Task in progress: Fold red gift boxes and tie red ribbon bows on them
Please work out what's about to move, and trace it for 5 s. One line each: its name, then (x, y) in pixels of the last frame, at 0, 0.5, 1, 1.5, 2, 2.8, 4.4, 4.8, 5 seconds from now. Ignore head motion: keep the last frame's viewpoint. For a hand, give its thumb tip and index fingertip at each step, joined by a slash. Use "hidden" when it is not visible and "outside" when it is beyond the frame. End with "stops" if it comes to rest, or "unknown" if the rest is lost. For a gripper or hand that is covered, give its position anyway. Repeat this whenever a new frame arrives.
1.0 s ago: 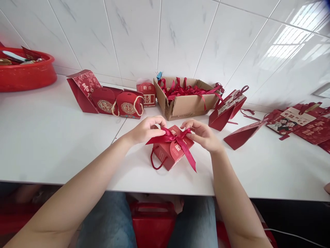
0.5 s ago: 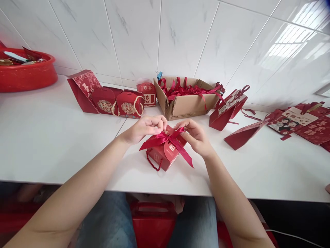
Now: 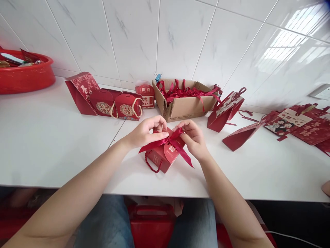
red gift box with ribbon bow and red cord handles: (166, 150) (164, 151) (166, 151) (163, 152) (161, 153) (219, 121) (213, 125) stops
red gift box with gold rope handles: (128, 106) (128, 106) (128, 106) (128, 106) (128, 106) (127, 106) (150, 117) (151, 119) (150, 126)
red satin ribbon: hidden hidden hidden hidden hidden hidden (223, 116) (194, 130) (196, 124)
left hand: (168, 134)/(165, 133) (170, 140)/(167, 140) (169, 140)/(167, 140) (170, 135)/(167, 138) (159, 114)/(166, 129) (140, 113)/(114, 99) (144, 123)/(143, 104) (143, 125)/(147, 106) (141, 129)/(151, 111)
right hand: (180, 134)/(179, 129) (179, 138)/(180, 128) (180, 138)/(186, 132) (183, 138)/(183, 128) (183, 157)/(167, 129) (214, 118)/(235, 114) (199, 128)/(192, 124) (206, 110)/(200, 111) (201, 109)/(198, 110)

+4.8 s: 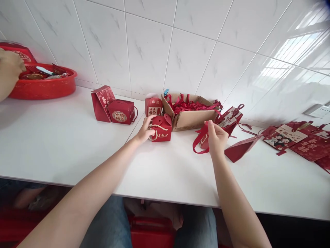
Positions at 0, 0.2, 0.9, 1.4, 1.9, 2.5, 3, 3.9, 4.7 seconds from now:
red gift box with gold rope handles: (161, 128) (159, 134) (174, 142) (173, 145) (172, 146) (173, 147) (172, 148) (174, 151) (174, 154)
red satin ribbon: (199, 140) (200, 134) (193, 134) (195, 140) (195, 147) (213, 152) (213, 153) (191, 152) (192, 163)
left hand: (153, 133)/(156, 116) (151, 136)/(160, 120) (154, 132)/(162, 125) (171, 134)/(168, 129) (165, 134)/(172, 136) (167, 138)/(174, 141) (173, 140)/(175, 140) (173, 138)/(176, 139) (171, 132)/(170, 127)
right hand: (209, 122)/(204, 123) (205, 121)/(202, 122) (194, 127)/(192, 132) (194, 129)/(192, 130) (194, 131)/(195, 138) (187, 137)/(189, 142) (184, 137)/(185, 141) (182, 141)/(182, 135) (181, 138)/(178, 141)

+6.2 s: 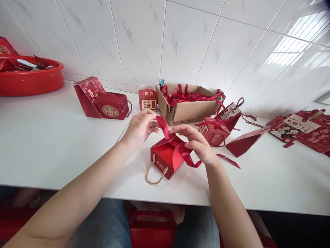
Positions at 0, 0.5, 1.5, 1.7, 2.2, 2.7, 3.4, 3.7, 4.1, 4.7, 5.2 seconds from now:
red gift box with gold rope handles: (168, 156) (168, 160) (165, 142) stops
red satin ribbon: (186, 156) (177, 154) (165, 169) (160, 171) (172, 133) (176, 131) (174, 128) (172, 126) (184, 116) (185, 112) (182, 112)
left hand: (156, 115)/(155, 118) (144, 111)/(143, 110) (171, 134)/(171, 125) (171, 137)/(171, 130) (173, 137)/(171, 131) (173, 138)/(172, 133) (141, 145)/(138, 147) (123, 103)/(122, 99) (141, 75)/(133, 73) (157, 123)/(151, 125) (157, 77)/(154, 81)
right hand: (184, 143)/(174, 131) (177, 149)/(173, 143) (181, 127)/(177, 136) (178, 129)/(183, 143) (186, 123)/(186, 136) (213, 117)/(202, 120) (212, 117)/(203, 117) (220, 106)/(209, 105) (216, 78)/(204, 86) (219, 69)/(207, 79) (216, 55)/(204, 71)

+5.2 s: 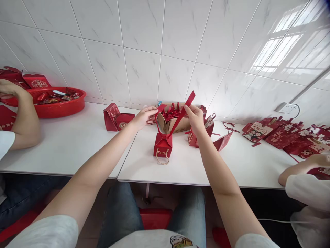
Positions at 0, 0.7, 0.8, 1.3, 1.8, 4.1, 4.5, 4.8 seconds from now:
red satin ribbon: (172, 129) (170, 129) (170, 129) (170, 128) (169, 127) (168, 121) (166, 137) (167, 139)
left hand: (159, 112)/(157, 113) (164, 103)/(163, 104) (165, 102)/(164, 104) (167, 101)/(166, 102) (169, 100)/(168, 102) (170, 109)/(170, 111) (143, 127)/(140, 129) (150, 130)/(149, 125)
right hand: (185, 105)/(182, 109) (178, 107)/(176, 108) (177, 107)/(175, 108) (176, 106)/(174, 108) (176, 105)/(173, 108) (173, 116)/(168, 118) (194, 145)/(193, 148) (195, 136)/(203, 130)

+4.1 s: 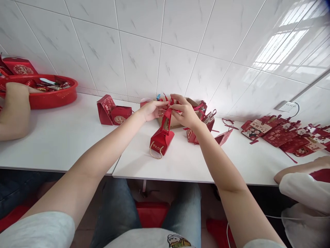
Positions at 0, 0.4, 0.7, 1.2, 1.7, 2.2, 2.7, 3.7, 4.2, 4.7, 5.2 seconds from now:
red satin ribbon: (167, 116) (164, 133) (165, 135) (164, 134) (165, 135) (167, 136) (175, 136) (170, 137) (170, 137) (166, 134) (170, 134)
left hand: (169, 102)/(169, 105) (140, 121)/(136, 123) (147, 125)/(146, 120) (161, 136)/(163, 134) (161, 134)/(157, 136) (160, 134)/(160, 133) (166, 138)/(167, 137) (167, 129)/(167, 130) (165, 136)/(162, 137) (161, 137)/(159, 136) (171, 124)/(169, 122)
right hand: (172, 111)/(167, 113) (194, 141)/(192, 145) (195, 132)/(202, 126) (169, 137)/(167, 135) (172, 136)/(173, 138) (171, 138)/(176, 137) (181, 139)/(177, 139) (169, 133)/(168, 134) (170, 139)/(169, 140) (168, 134)/(166, 136) (168, 135)/(168, 140)

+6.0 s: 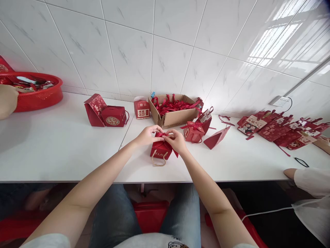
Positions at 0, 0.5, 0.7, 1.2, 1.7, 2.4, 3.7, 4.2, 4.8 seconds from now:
red satin ribbon: (164, 136) (162, 134) (162, 134) (162, 137) (162, 137) (163, 137) (165, 140) (164, 140) (164, 145)
left hand: (165, 139)/(163, 134) (165, 138)/(162, 133) (165, 138)/(163, 134) (163, 140)/(162, 135) (162, 139)/(163, 134) (161, 138)/(162, 132) (163, 139)/(163, 141) stops
right hand: (163, 136)/(165, 136) (163, 136)/(162, 137) (163, 136)/(163, 138) (163, 138)/(162, 139) (164, 140)/(164, 140) (165, 138)/(163, 137) (165, 142)/(162, 140) (171, 141)/(167, 136) (165, 137)/(163, 131)

